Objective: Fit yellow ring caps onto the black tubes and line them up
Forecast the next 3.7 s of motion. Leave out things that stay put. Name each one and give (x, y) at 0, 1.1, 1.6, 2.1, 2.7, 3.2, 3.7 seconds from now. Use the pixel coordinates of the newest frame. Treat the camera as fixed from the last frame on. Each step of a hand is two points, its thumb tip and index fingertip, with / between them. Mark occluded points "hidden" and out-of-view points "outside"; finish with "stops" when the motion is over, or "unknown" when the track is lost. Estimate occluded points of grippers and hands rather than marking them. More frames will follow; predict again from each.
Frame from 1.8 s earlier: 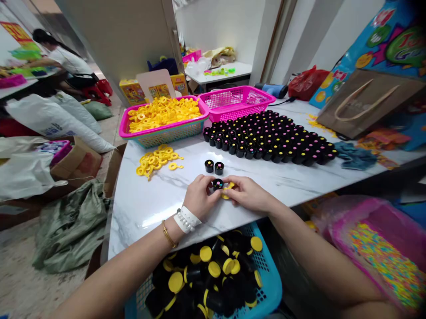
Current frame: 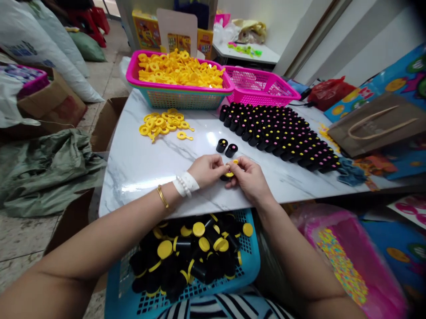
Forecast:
black tube: (226, 177) (222, 182) (209, 212) hidden hidden hidden hidden
yellow ring cap: (230, 173) (229, 180) (217, 210) hidden hidden hidden hidden
black tube: (222, 145) (222, 145) (222, 145) (222, 145) (222, 146) (205, 179) (207, 180)
yellow ring cap: (182, 136) (182, 136) (182, 136) (193, 150) (232, 178) (212, 179) (213, 177)
left hand: (231, 166)/(224, 172) (229, 188)/(223, 182) (207, 223)/(212, 206) (196, 154)/(193, 152) (221, 152)/(222, 144) (213, 185)/(214, 178) (211, 187)/(212, 182)
right hand: (229, 162)/(232, 169) (226, 174)/(229, 175) (216, 219)/(219, 212) (223, 186)/(221, 184) (235, 176)/(232, 167) (212, 175)/(214, 175) (212, 170)/(215, 173)

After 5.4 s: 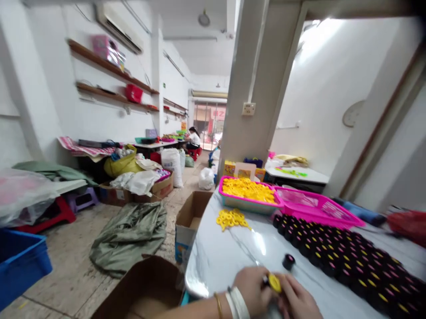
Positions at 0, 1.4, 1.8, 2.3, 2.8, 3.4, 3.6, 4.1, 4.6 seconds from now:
yellow ring cap: (274, 283) (270, 276) (269, 273) (272, 276) (272, 279) outside hidden hidden hidden
yellow ring cap: hidden hidden hidden hidden hidden hidden hidden (259, 251) (315, 272)
left hand: (273, 294)/(271, 284) (279, 293)/(269, 285) (278, 288)/(275, 285) (279, 290)/(277, 288) (277, 291)/(273, 290) outside (251, 269)/(245, 255) (260, 254)/(260, 258) (295, 265)/(290, 244)

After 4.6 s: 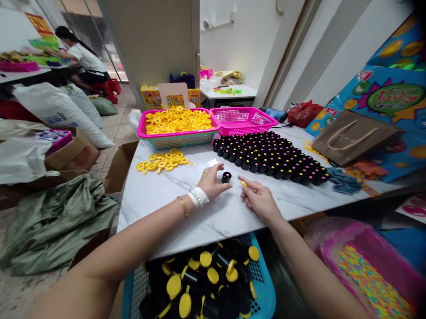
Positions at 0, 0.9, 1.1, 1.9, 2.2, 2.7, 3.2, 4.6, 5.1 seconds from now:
black tube: (226, 177) (216, 205) (215, 205) (214, 207) (210, 209) (213, 211) hidden hidden hidden
yellow ring cap: (244, 183) (220, 204) (222, 205) (218, 204) (214, 205) (216, 206) hidden hidden hidden
black tube: hidden hidden hidden hidden hidden hidden hidden (247, 163) (239, 182)
yellow ring cap: hidden hidden hidden hidden hidden hidden (138, 167) (257, 190) (251, 183)
left hand: (229, 185)/(224, 169) (222, 213)/(219, 207) (222, 202)/(219, 207) (222, 211)/(220, 208) (213, 212)/(214, 207) (220, 218)/(217, 215) (145, 169)/(145, 164) (248, 168)/(247, 160) (244, 189)/(243, 179)
right hand: (240, 186)/(238, 178) (217, 202)/(223, 202) (217, 201)/(224, 201) (223, 197)/(225, 198) (221, 198)/(221, 199) (210, 211)/(216, 206) (219, 280)/(213, 253) (259, 189)/(261, 193) (253, 179)/(254, 180)

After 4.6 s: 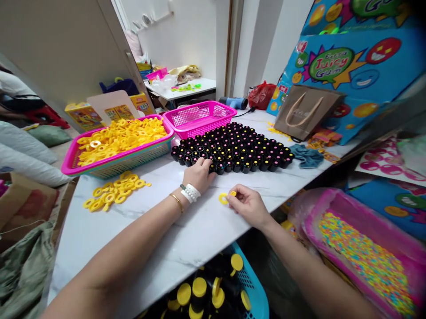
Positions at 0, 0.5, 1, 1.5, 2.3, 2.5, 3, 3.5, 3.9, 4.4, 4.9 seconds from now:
black tube: (212, 167) (206, 192) (206, 195) (209, 197) (208, 200) (208, 200) (209, 200) (209, 201) hidden hidden hidden
yellow ring cap: (224, 198) (215, 193) (209, 192) (212, 194) (212, 196) (212, 194) (212, 197) (213, 200) hidden hidden hidden
yellow ring cap: hidden hidden hidden hidden hidden hidden hidden hidden hidden (161, 189) (214, 199)
left hand: (214, 172)/(211, 163) (213, 198)/(210, 188) (217, 200)/(214, 198) (215, 201)/(215, 192) (216, 202)/(217, 206) (214, 192)/(218, 205) (217, 205)/(217, 199) (222, 207)/(217, 205) (172, 200)/(168, 192) (161, 194)/(160, 198) (210, 188)/(211, 182)
right hand: (225, 197)/(230, 200) (215, 189)/(219, 188) (206, 185)/(215, 187) (209, 186)/(216, 189) (207, 189)/(217, 190) (207, 188)/(216, 189) (211, 186)/(216, 190) (208, 201)/(210, 196) (213, 303)/(205, 276) (211, 261)/(200, 260) (215, 202)/(211, 196)

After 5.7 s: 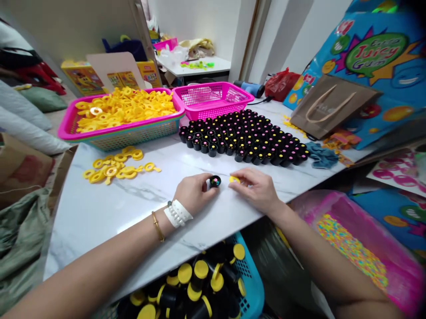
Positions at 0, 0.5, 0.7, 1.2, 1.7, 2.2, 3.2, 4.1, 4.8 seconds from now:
black tube: (214, 182) (213, 185) (211, 183) (213, 183) (214, 183) (212, 247) hidden hidden hidden
yellow ring cap: (234, 180) (216, 182) (216, 181) (219, 182) (217, 179) (217, 239) hidden hidden hidden
black tube: hidden hidden hidden hidden hidden hidden (182, 180) (189, 185) (209, 186)
yellow ring cap: (150, 167) (150, 167) (150, 167) (150, 167) (150, 167) (150, 167) (150, 167) (213, 226) (215, 183)
left hand: (215, 188)/(214, 179) (222, 188)/(218, 180) (219, 185)/(219, 185) (221, 180)/(224, 186) (221, 188)/(225, 186) (206, 244)/(210, 227) (193, 186)/(191, 180) (192, 193)/(193, 183) (216, 192)/(218, 184)
right hand: (227, 186)/(228, 178) (213, 187)/(210, 178) (212, 187)/(211, 180) (219, 188)/(214, 175) (212, 179)/(216, 176) (216, 258)/(215, 237) (189, 176)/(191, 180) (223, 258)/(214, 235) (212, 178)/(218, 181)

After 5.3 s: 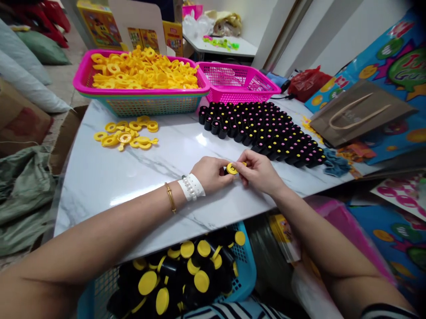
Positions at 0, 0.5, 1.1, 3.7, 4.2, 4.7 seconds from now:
yellow ring cap: hidden hidden hidden hidden (157, 151) (175, 153)
left hand: (237, 175)/(234, 175) (237, 175)/(235, 168) (235, 178)/(233, 171) (125, 293)/(131, 275) (175, 162)/(181, 154) (246, 172)/(254, 163)
right hand: (232, 165)/(239, 169) (235, 166)/(238, 168) (240, 163)/(233, 161) (201, 318)/(186, 286) (241, 245)/(229, 240) (250, 172)/(242, 161)

